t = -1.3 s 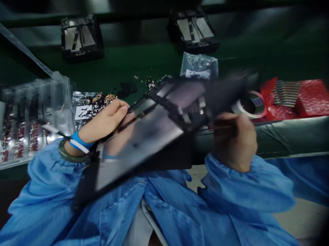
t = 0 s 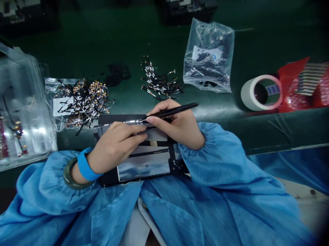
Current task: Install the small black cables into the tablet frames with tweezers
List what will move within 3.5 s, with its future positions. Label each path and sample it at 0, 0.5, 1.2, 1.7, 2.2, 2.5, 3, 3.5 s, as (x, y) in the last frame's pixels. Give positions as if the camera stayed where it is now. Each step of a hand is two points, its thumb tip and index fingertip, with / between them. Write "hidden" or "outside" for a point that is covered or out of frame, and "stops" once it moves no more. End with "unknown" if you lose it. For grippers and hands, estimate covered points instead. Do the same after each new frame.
black tweezers: (171, 111) (169, 109) (162, 108) (161, 109) (162, 109) (164, 108) (161, 110) (174, 100)
left hand: (139, 141)/(146, 138) (141, 144)/(147, 143) (144, 135)/(144, 132) (143, 133)/(144, 134) (143, 134)/(144, 135) (143, 134)/(143, 136) (143, 135)/(145, 138) (136, 132)/(141, 117)
right hand: (146, 119)/(150, 117) (144, 115)/(149, 117) (147, 108)/(152, 114) (145, 109)/(151, 115) (145, 111)/(151, 115) (145, 111)/(152, 114) (144, 109)/(151, 116) (154, 98)/(161, 103)

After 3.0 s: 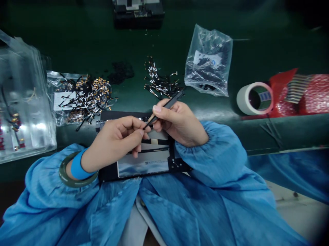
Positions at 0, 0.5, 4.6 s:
black tweezers: (166, 107) (178, 99) (294, 98)
left hand: (147, 132)/(148, 135) (138, 129)/(143, 116) (60, 114)/(72, 94)
right hand: (150, 106)/(155, 114) (159, 96)/(165, 101) (299, 82)/(247, 97)

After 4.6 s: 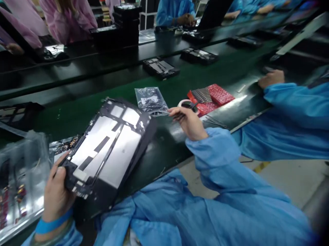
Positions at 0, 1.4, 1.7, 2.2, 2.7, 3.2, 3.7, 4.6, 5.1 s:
black tweezers: (184, 111) (168, 112) (153, 119) (129, 135) (129, 135) (135, 137) (138, 134) (108, 143) (113, 162)
black tablet frame with silver panel: (105, 149) (130, 172) (131, 168) (126, 171) (126, 171) (125, 170) (129, 175) (122, 171) (122, 171)
black foam sheet: (135, 159) (168, 168) (168, 168) hidden hidden hidden hidden hidden hidden
thin black cable: hidden hidden hidden hidden hidden hidden hidden (102, 174) (103, 142)
left hand: (65, 165)/(72, 150) (109, 158)/(110, 154) (113, 155)/(112, 144) (125, 152)/(120, 153) (123, 153)/(119, 150) (93, 162)/(88, 160) (25, 188)/(13, 196) (106, 157)/(110, 166) (106, 154)/(112, 153)
right hand: (177, 105)/(170, 116) (158, 113)/(158, 113) (142, 122)/(144, 123) (122, 136)/(123, 140) (122, 135)/(124, 138) (123, 144)/(125, 146) (127, 140)/(131, 141) (91, 156)/(102, 158) (108, 153)/(105, 152)

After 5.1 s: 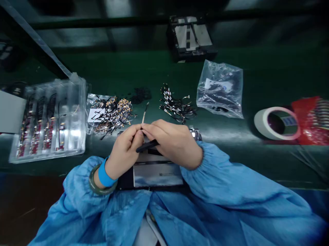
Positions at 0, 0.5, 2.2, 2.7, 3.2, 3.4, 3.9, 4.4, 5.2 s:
black tweezers: (149, 145) (156, 145) (235, 119) (176, 155) (164, 155) (163, 154) (173, 160) (170, 156) (174, 157)
thin black cable: (144, 116) (140, 121) hidden hidden hidden hidden hidden hidden hidden
left hand: (143, 131)/(149, 133) (141, 128)/(145, 127) (72, 128)/(76, 129) unknown
right hand: (148, 133)/(141, 128) (152, 133)/(150, 135) (203, 112)/(201, 114) (171, 142)/(162, 139) (168, 141)/(160, 138) (166, 140)/(160, 137) (175, 146)/(168, 140) (176, 143)/(170, 139) (178, 143)/(173, 138)

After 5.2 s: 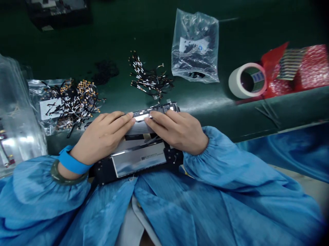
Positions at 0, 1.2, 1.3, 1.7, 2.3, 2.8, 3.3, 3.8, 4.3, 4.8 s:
black tweezers: (153, 140) (207, 144) (205, 145) (203, 143) (206, 133) (160, 68) outside (121, 87) (129, 87) (122, 95)
black tablet frame with silver panel: (138, 143) hidden hidden (74, 96) (132, 151) outside outside stops
black foam sheet: hidden (147, 134) (152, 134) (154, 135) (192, 151) (124, 54) (59, 7) stops
right hand: (155, 124)/(149, 120) (195, 152)/(178, 147) (196, 151)/(176, 149) (190, 148)/(172, 147) (196, 132)/(179, 144) (165, 13)/(165, 28) (109, 23)/(111, 26) (120, 83)/(119, 83) (125, 88)/(122, 88) (122, 94)/(120, 94)

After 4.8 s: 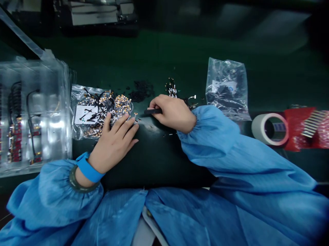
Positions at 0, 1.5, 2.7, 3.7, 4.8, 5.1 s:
black tweezers: (152, 112) (137, 134) (143, 134) (147, 119) (141, 135) (138, 139)
left hand: (135, 138)/(140, 126) (134, 141)/(139, 134) (135, 140)/(138, 127) (138, 141)/(143, 128) (137, 141)/(141, 125) (136, 140)/(140, 124)
right hand: (153, 111)/(150, 110) (140, 125)/(135, 118) (144, 123)/(136, 117) (145, 117)/(143, 116) (142, 124)/(137, 119) (141, 125)/(136, 118)

